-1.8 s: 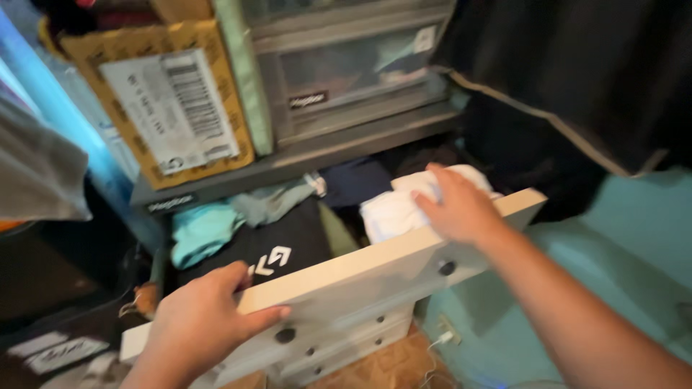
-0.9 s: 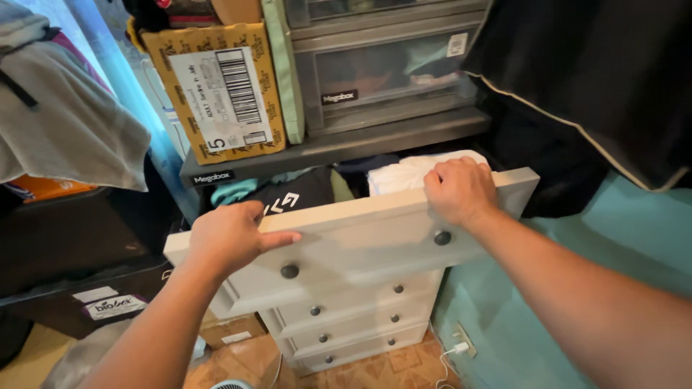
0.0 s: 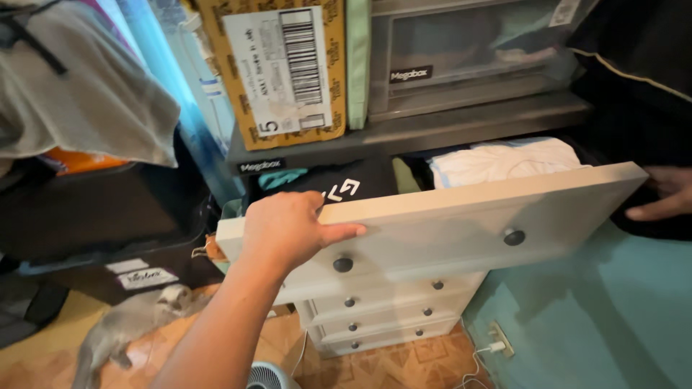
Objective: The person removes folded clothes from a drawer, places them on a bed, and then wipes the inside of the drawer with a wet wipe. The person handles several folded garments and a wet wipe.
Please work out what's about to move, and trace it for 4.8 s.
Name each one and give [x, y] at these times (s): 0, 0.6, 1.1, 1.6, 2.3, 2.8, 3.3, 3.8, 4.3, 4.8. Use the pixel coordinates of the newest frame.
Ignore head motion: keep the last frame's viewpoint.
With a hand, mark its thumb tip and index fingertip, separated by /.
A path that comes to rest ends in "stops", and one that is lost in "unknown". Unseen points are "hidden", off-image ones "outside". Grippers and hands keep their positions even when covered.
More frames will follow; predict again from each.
white drawer with white, black and teal clothes: [416, 221] [392, 213] [408, 212] [407, 210] [404, 194] [405, 206] [401, 206] [400, 195] [406, 198] [409, 207]
left hand: [364, 234]/[312, 225] [338, 215]/[289, 213] [351, 206]/[339, 197] [332, 206]/[322, 196] [290, 181]/[266, 177] [261, 184]/[242, 170] [271, 193]/[238, 165] [266, 184]/[242, 165] [276, 191]/[248, 184] [277, 214]/[249, 206]
right hand: [598, 178]/[627, 168] [558, 183]/[596, 183] [564, 181]/[594, 184] [582, 177]/[627, 177] [555, 148]/[578, 131] [560, 129]/[560, 126] [548, 130]/[550, 122] [536, 144]/[561, 115] [543, 157]/[566, 148] [478, 177]/[536, 157]

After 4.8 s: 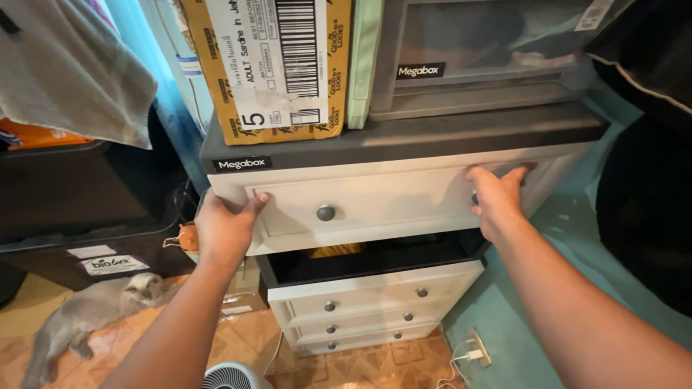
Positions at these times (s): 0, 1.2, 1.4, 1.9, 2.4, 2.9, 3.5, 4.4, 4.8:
right hand: [468, 175]/[523, 161] outside unknown

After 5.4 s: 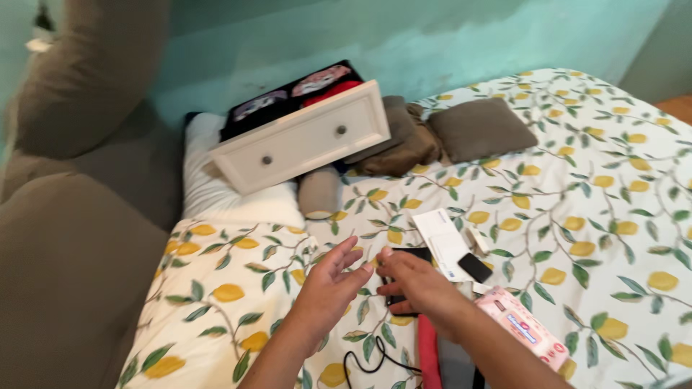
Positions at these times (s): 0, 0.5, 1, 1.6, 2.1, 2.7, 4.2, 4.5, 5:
white drawer with cartoon shirts: [298, 130] [298, 130] [298, 130] [281, 133] [289, 146] [307, 149] [315, 206] [346, 196] [376, 188]
left hand: [368, 267]/[353, 240] [372, 236]/[370, 218] [324, 188]/[326, 183] [308, 149]/[302, 130] [310, 147]/[294, 123] [301, 168]/[294, 152] [289, 234]/[280, 232] [251, 229]/[233, 229] [264, 198]/[254, 198]
right hand: [387, 252]/[378, 261] [389, 214]/[382, 227] [357, 189]/[356, 207] [330, 154]/[337, 163] [317, 149]/[329, 153] [327, 154]/[338, 156] [430, 217]/[440, 221] [449, 198]/[451, 200] [501, 210]/[503, 216]

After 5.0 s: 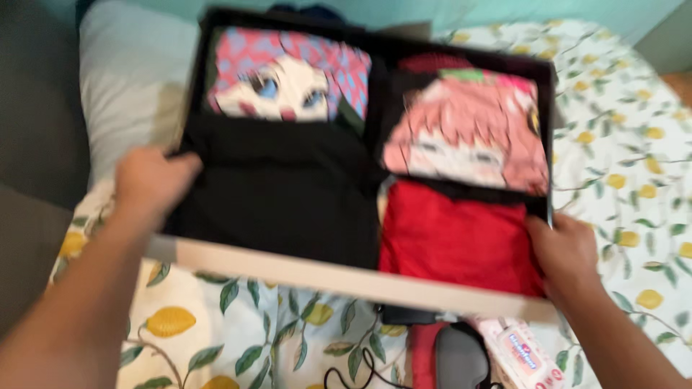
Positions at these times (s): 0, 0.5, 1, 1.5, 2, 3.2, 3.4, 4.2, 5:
white drawer with cartoon shirts: [368, 168] [478, 248] outside outside outside outside stops
left hand: [195, 163]/[179, 157] [324, 159]/[314, 155] [577, 287]/[554, 273] outside outside outside outside outside outside
right hand: [530, 222]/[527, 228] [639, 384]/[623, 376] outside outside outside outside outside outside outside

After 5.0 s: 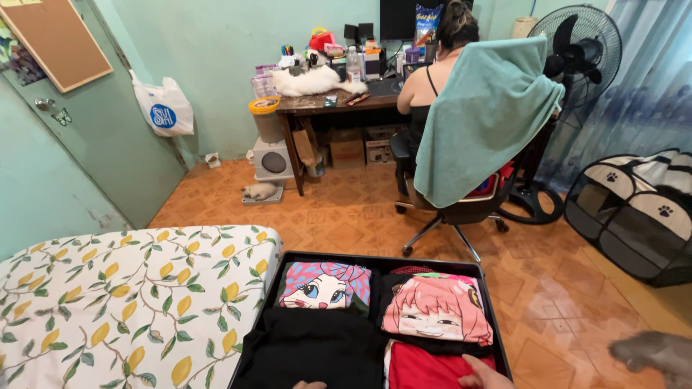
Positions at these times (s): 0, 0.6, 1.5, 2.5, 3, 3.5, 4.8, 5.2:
folded red garment: [432, 367] [432, 367] [424, 386] [461, 379] [465, 382] [461, 388] [454, 382] [457, 379]
left hand: outside/[327, 380] outside/[320, 387] outside [443, 366]/[391, 371] [450, 369]/[390, 368] [442, 359]/[415, 380] [436, 358]/[431, 382] [442, 355]/[426, 370]
right hand: [459, 384]/[458, 352] outside/[448, 374] outside/[434, 356] [472, 376]/[451, 338] [487, 374]/[462, 349] [490, 377]/[462, 350] [495, 372]/[469, 346] [494, 364]/[470, 340]

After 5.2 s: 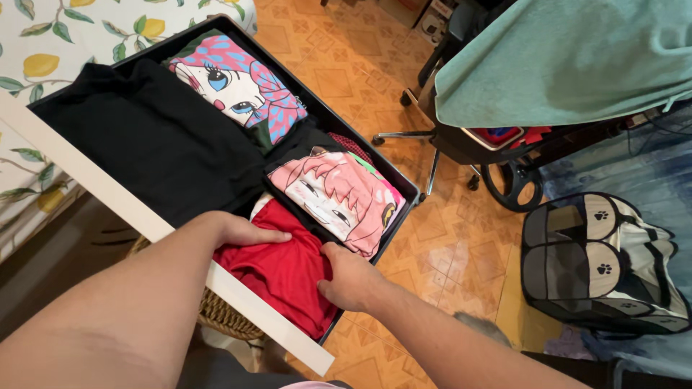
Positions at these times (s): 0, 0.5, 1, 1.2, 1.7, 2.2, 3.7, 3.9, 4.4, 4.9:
folded clothes stack topped by pink-haired anime shirt: [335, 198] [327, 194] [347, 181] [347, 159] [333, 172] [345, 161] [378, 150] [380, 149] [371, 160] [357, 166]
folded red garment: [279, 268] [298, 270] stops
dark red checkered garment: [349, 145] [349, 145] hidden hidden hidden hidden [341, 182] [339, 193] [334, 191] [340, 214]
left hand: [289, 239]/[271, 239] [284, 232]/[263, 216] [322, 261]/[314, 237] [319, 237]/[317, 227] [327, 186]/[308, 194] [340, 178]/[331, 177] [356, 174]/[336, 185] [320, 199]/[335, 194] [338, 203]/[308, 202] [349, 201]/[354, 201]
right hand: [322, 285]/[324, 250] [321, 253]/[332, 226] [342, 230]/[356, 180] [375, 197]/[370, 165] [364, 215]/[366, 170] [374, 207]/[375, 160] [385, 191]/[402, 160] [385, 190]/[404, 160] [387, 206]/[405, 166] [381, 223]/[405, 168]

